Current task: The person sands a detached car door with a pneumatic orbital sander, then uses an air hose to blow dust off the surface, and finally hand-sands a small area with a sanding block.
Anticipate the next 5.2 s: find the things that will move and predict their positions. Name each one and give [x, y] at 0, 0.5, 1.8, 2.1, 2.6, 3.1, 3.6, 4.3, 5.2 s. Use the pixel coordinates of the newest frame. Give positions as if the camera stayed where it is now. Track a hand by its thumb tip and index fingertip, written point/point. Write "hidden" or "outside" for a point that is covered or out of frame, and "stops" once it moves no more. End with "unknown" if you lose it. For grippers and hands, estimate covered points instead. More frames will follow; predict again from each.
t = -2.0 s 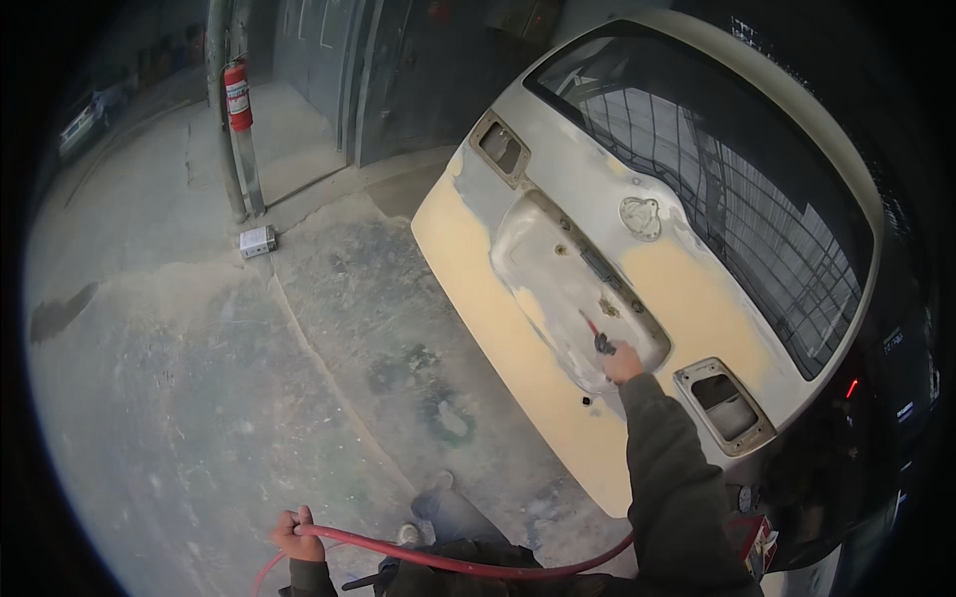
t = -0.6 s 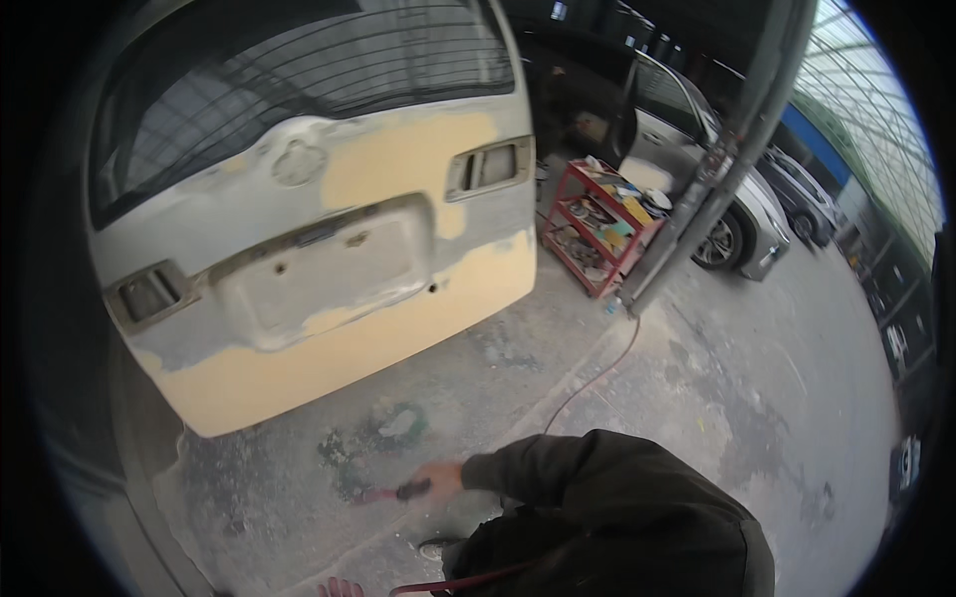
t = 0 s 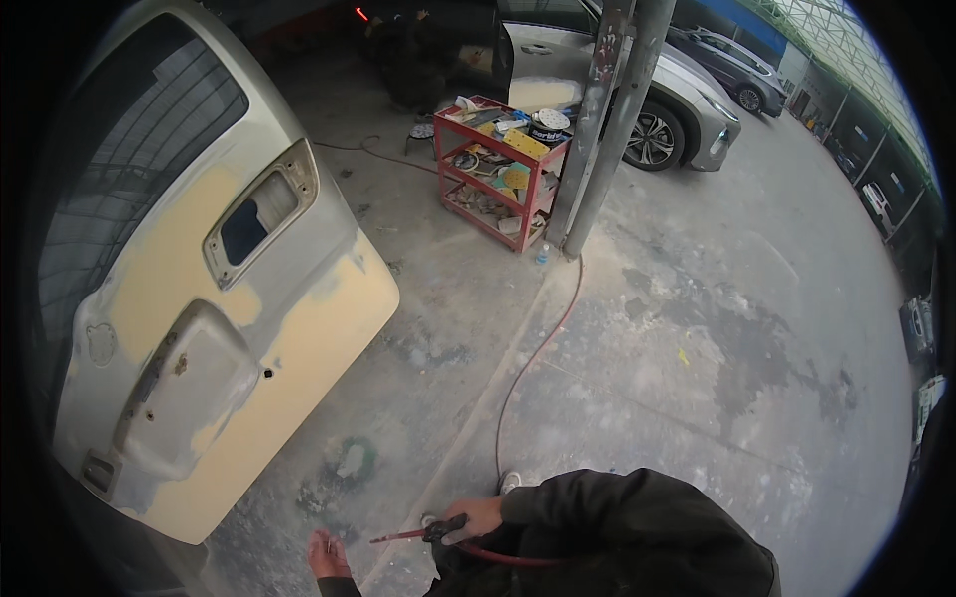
air blow gun with red nozzle: [438, 530] [473, 327] hidden hidden [422, 261] [496, 251] [525, 382] [328, 578] [287, 566]
red air hose: [515, 560] [520, 416] [411, 267] [416, 254] [399, 252] [419, 261] [427, 372] [307, 508] [256, 530]
yellow perforated sanding disc: hidden hidden [520, 218] [515, 211] [471, 226] [517, 270] [546, 407] [426, 496] [377, 468]
left hand: [306, 536]/[313, 535] [458, 384]/[449, 370] [468, 277]/[466, 282] [470, 266]/[467, 265] [452, 264]/[445, 267] [515, 262]/[505, 267] [538, 400]/[531, 395] [343, 593]/outside [305, 572]/[299, 574]
right hand: [447, 542]/[441, 537] [472, 342]/[463, 326] [523, 202]/[529, 206] [520, 196]/[526, 198] [480, 230]/[481, 229] [516, 282]/[507, 275] [535, 407]/[541, 386] [412, 487]/[422, 479] [379, 445]/[380, 448]

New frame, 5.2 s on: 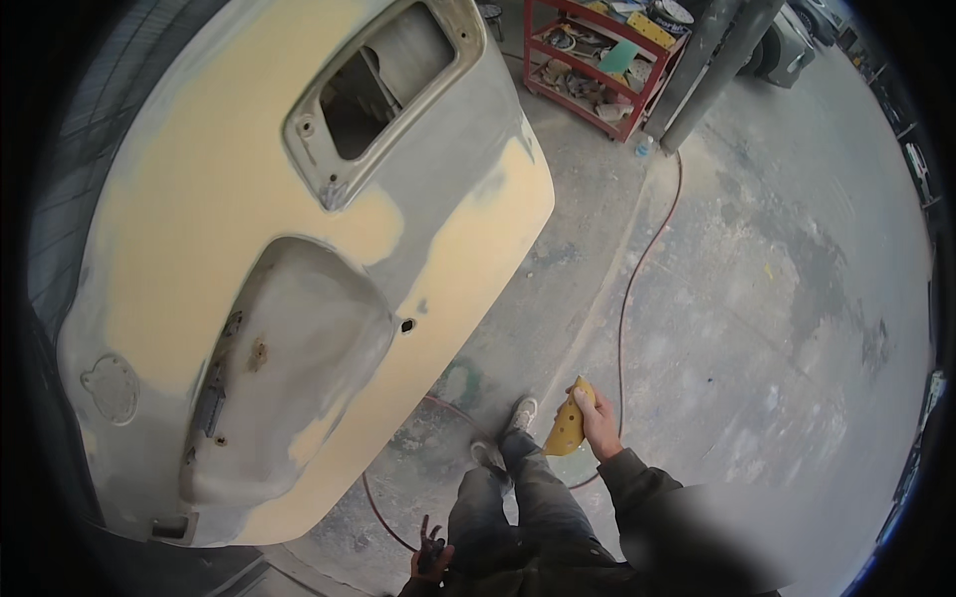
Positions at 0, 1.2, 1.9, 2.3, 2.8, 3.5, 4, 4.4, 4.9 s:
air blow gun with red nozzle: [430, 551] [392, 540] [390, 542] [388, 542] stops
red air hose: [381, 518] [365, 499] stops
yellow perforated sanding disc: [569, 422] [435, 379] [409, 383] [414, 382] [420, 381] [412, 318] [421, 379] [415, 384] [443, 356]
left hand: [455, 553]/[444, 554] [404, 542]/[394, 531] [396, 540]/[392, 532] [403, 540]/[391, 534] [396, 541]/[390, 534] [396, 552]/[387, 532] [394, 548]/[385, 530] [399, 540]/[387, 533] [395, 553]/[387, 531]
right hand: [573, 393]/[565, 394] [418, 333]/[423, 340] [406, 333]/[402, 346] [421, 322]/[431, 325] [420, 331]/[425, 339] [413, 322]/[428, 319] [407, 331]/[415, 341] [411, 335]/[415, 349] [438, 334]/[448, 339]

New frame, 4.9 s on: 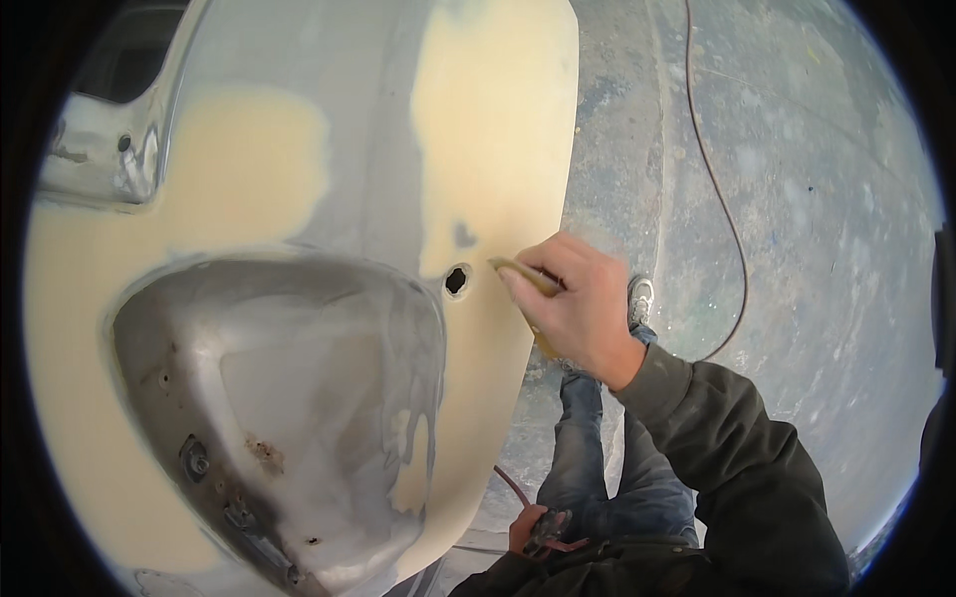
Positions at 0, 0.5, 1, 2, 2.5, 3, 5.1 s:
air blow gun with red nozzle: [547, 530] [546, 506] [537, 491] [537, 510] [541, 511] [548, 512] [533, 518]
red air hose: [511, 484] [529, 443] [528, 449] [524, 464] stops
yellow perforated sanding disc: [538, 298] [599, 496] [587, 466] [563, 327] [552, 334] [557, 335] [483, 276]
left hand: [566, 535]/[549, 514] [575, 497]/[561, 486] [579, 481]/[574, 475] [564, 499]/[551, 501] [565, 502]/[552, 502] [573, 503]/[558, 504] [560, 507]/[545, 505]
right hand: [514, 267]/[532, 265] [573, 478]/[566, 472] [572, 440]/[562, 429] [473, 317]/[465, 298] [459, 324]/[449, 290] [457, 323]/[451, 297] [474, 281]/[473, 266]

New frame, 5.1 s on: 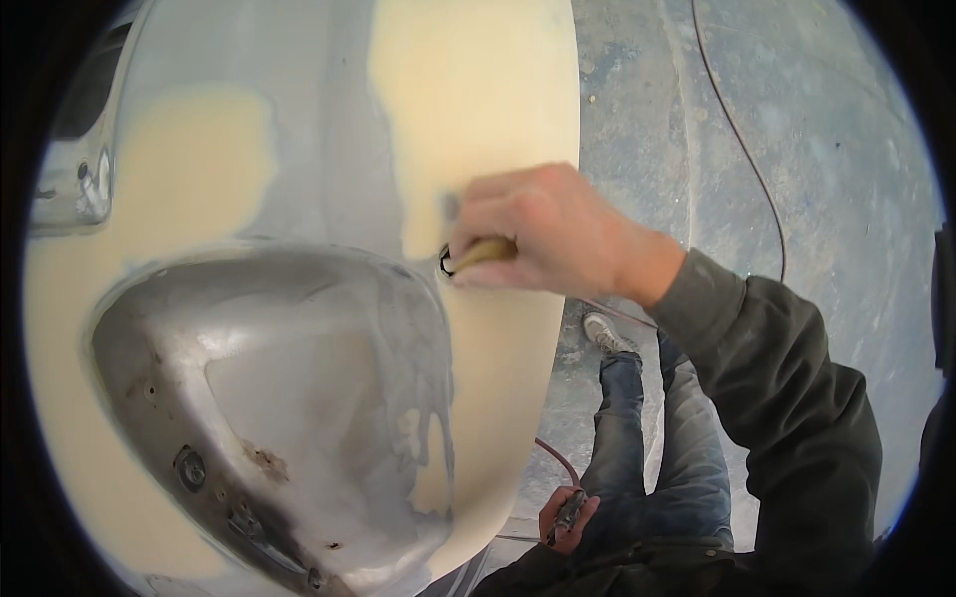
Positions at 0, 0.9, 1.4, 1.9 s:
yellow perforated sanding disc: [487, 252] [477, 223] [523, 259] [525, 266]
right hand: [477, 259]/[475, 242] [475, 242]/[481, 222] [483, 242]/[498, 230] [488, 253]/[504, 251]

